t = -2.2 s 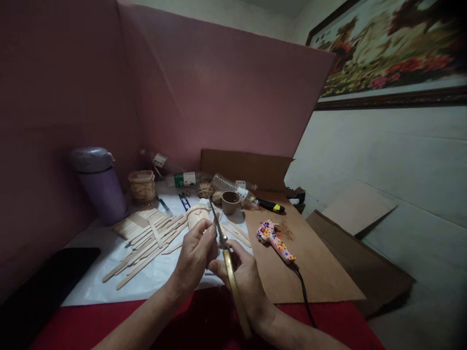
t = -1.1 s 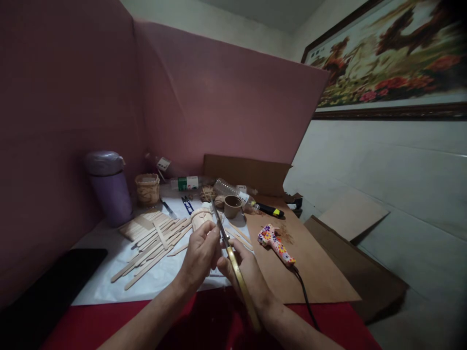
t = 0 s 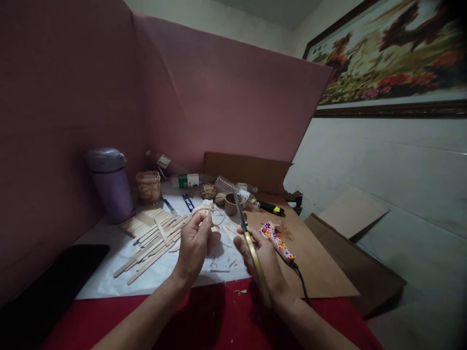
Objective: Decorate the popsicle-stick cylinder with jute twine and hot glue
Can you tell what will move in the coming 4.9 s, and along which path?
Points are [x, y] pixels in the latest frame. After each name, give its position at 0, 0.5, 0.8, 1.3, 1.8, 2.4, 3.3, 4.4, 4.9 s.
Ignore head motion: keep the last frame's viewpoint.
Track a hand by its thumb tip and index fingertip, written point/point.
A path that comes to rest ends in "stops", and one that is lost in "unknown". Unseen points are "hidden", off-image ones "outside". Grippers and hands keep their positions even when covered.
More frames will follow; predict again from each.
gold-handled scissors: [248, 240] [241, 245] [236, 251] [235, 257] stops
small cut popsicle-stick piece: [209, 213] [202, 209] [200, 209] [199, 209] [194, 207] [194, 209] hidden [224, 231] [223, 229]
small cut popsicle-stick piece: hidden hidden hidden hidden hidden [216, 205] [227, 226] [227, 233] [226, 232]
left hand: [213, 214]/[209, 231] [205, 209]/[204, 223] [203, 209]/[202, 222] [202, 209]/[201, 222] [198, 206]/[197, 220] [197, 207]/[196, 220] [195, 219]/[196, 221] [229, 224]/[224, 235] [227, 224]/[225, 235]
right hand: [230, 237]/[234, 233] [249, 251]/[247, 250] [240, 256]/[242, 259] [221, 220]/[222, 212] [217, 217]/[219, 210] [213, 214]/[216, 207] [227, 227]/[230, 233] [225, 231]/[231, 243] [225, 231]/[229, 243]

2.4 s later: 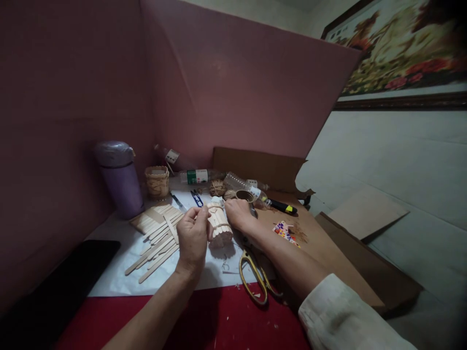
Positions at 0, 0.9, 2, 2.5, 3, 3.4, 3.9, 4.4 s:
small cut popsicle-stick piece: [206, 207] hidden [239, 232] [238, 229] [237, 229] [239, 231] [237, 229] [227, 221]
small cut popsicle-stick piece: [225, 202] [241, 227] [241, 234] [240, 232] [240, 234] [242, 234] [238, 236] [243, 231]
left hand: [209, 205]/[208, 218] [206, 217]/[207, 219] [245, 225]/[239, 236] [243, 225]/[239, 236] [240, 222]/[238, 239] [243, 225]/[237, 238] [243, 224]/[236, 238] [232, 216]/[231, 234]
right hand: [222, 211]/[225, 204] [242, 228]/[244, 233] [240, 232]/[245, 245] [240, 232]/[244, 244] [238, 232]/[242, 245] [240, 231]/[242, 246] [237, 234]/[241, 247] [241, 233]/[246, 244]

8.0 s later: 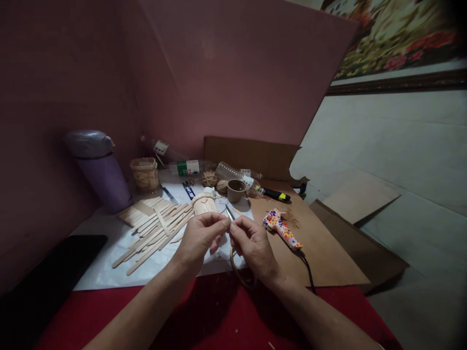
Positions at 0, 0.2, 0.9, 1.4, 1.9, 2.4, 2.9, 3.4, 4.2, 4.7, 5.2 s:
gold-handled scissors: [238, 249] [238, 249] [239, 242] [244, 240] [254, 247] [245, 253] [248, 259] [248, 259] [247, 261] stops
small cut popsicle-stick piece: [230, 223] [228, 223] [218, 212] [216, 213] [216, 212] [219, 214] [224, 217] [224, 221] [224, 220] [226, 222] [228, 222]
left hand: [232, 218]/[228, 226] [232, 218]/[226, 225] [223, 211]/[215, 217] [222, 209]/[214, 217] [223, 209]/[215, 214] [221, 210]/[217, 212] [227, 215]/[222, 219] [229, 220]/[222, 226] [229, 217]/[222, 224] [230, 221]/[225, 229] [232, 220]/[226, 227]
right hand: [228, 223]/[231, 237] [228, 223]/[229, 238] [245, 245]/[248, 248] [248, 245]/[251, 236] [250, 251]/[250, 267] [251, 266]/[239, 261] [258, 274]/[238, 266] [253, 273]/[241, 274] [241, 272]/[234, 269] [242, 275]/[235, 271] [228, 278]/[228, 259]

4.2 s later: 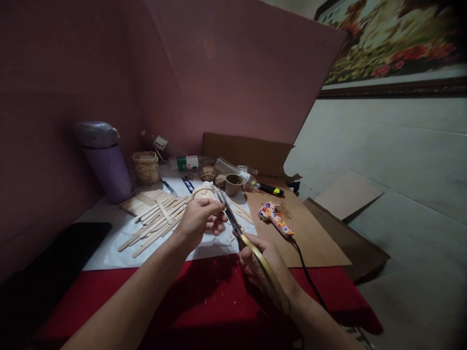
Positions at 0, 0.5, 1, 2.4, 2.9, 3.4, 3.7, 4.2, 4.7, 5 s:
gold-handled scissors: [244, 240] [245, 240] [245, 242] hidden [250, 240] [262, 222] [263, 217] [266, 219] stops
small cut popsicle-stick piece: [224, 206] [226, 208] [228, 208] [231, 211] [233, 211] [239, 224] [243, 232] [243, 228] stops
left hand: [228, 203]/[222, 210] [229, 207]/[225, 214] [231, 205]/[226, 212] [237, 209]/[228, 215] [236, 208]/[229, 215] [244, 222]/[236, 228] [245, 235]/[242, 238] [243, 217]/[239, 229] [247, 231]/[241, 237] [246, 227]/[240, 233]
right hand: [240, 246]/[233, 249] [241, 248]/[233, 251] [229, 252]/[227, 241] unknown

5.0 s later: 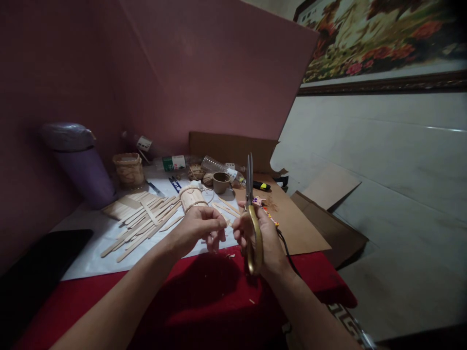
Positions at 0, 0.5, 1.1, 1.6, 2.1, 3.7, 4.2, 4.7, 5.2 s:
gold-handled scissors: [251, 211] [237, 242] [231, 240] stops
small cut popsicle-stick piece: [228, 223] [217, 207] [217, 206] [217, 208] stops
left hand: [230, 223]/[224, 229] [219, 205]/[213, 213] [221, 204]/[214, 213] [221, 205]/[215, 215] [221, 205]/[216, 214] [220, 208]/[216, 217] stops
right hand: [240, 210]/[240, 204] [245, 243]/[222, 240] [227, 245]/[218, 244] [226, 245]/[219, 245] [231, 242]/[226, 256] [225, 241]/[222, 248] [238, 243]/[231, 268] unknown

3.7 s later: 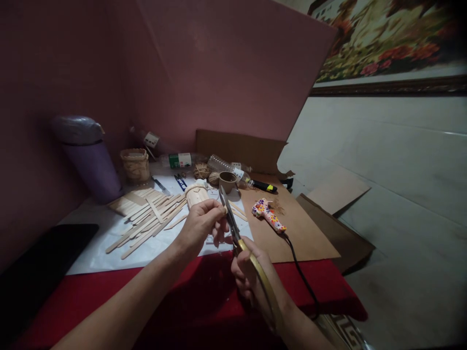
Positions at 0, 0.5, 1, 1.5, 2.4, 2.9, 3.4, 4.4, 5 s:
gold-handled scissors: [240, 244] [243, 246] [243, 246] [243, 247] [251, 228] [235, 219] stops
small cut popsicle-stick piece: [225, 209] [226, 211] [226, 211] [228, 210] [231, 211] [230, 213] [232, 218] [226, 207] [212, 196]
left hand: [229, 209]/[224, 218] [230, 209]/[223, 219] [230, 208]/[224, 218] [233, 208]/[227, 217] [235, 210]/[229, 220] [234, 214]/[228, 219] [233, 221]/[228, 228] [216, 194]/[212, 203] [205, 199]/[194, 197]
right hand: [235, 245]/[229, 250] [250, 247]/[239, 273] unknown

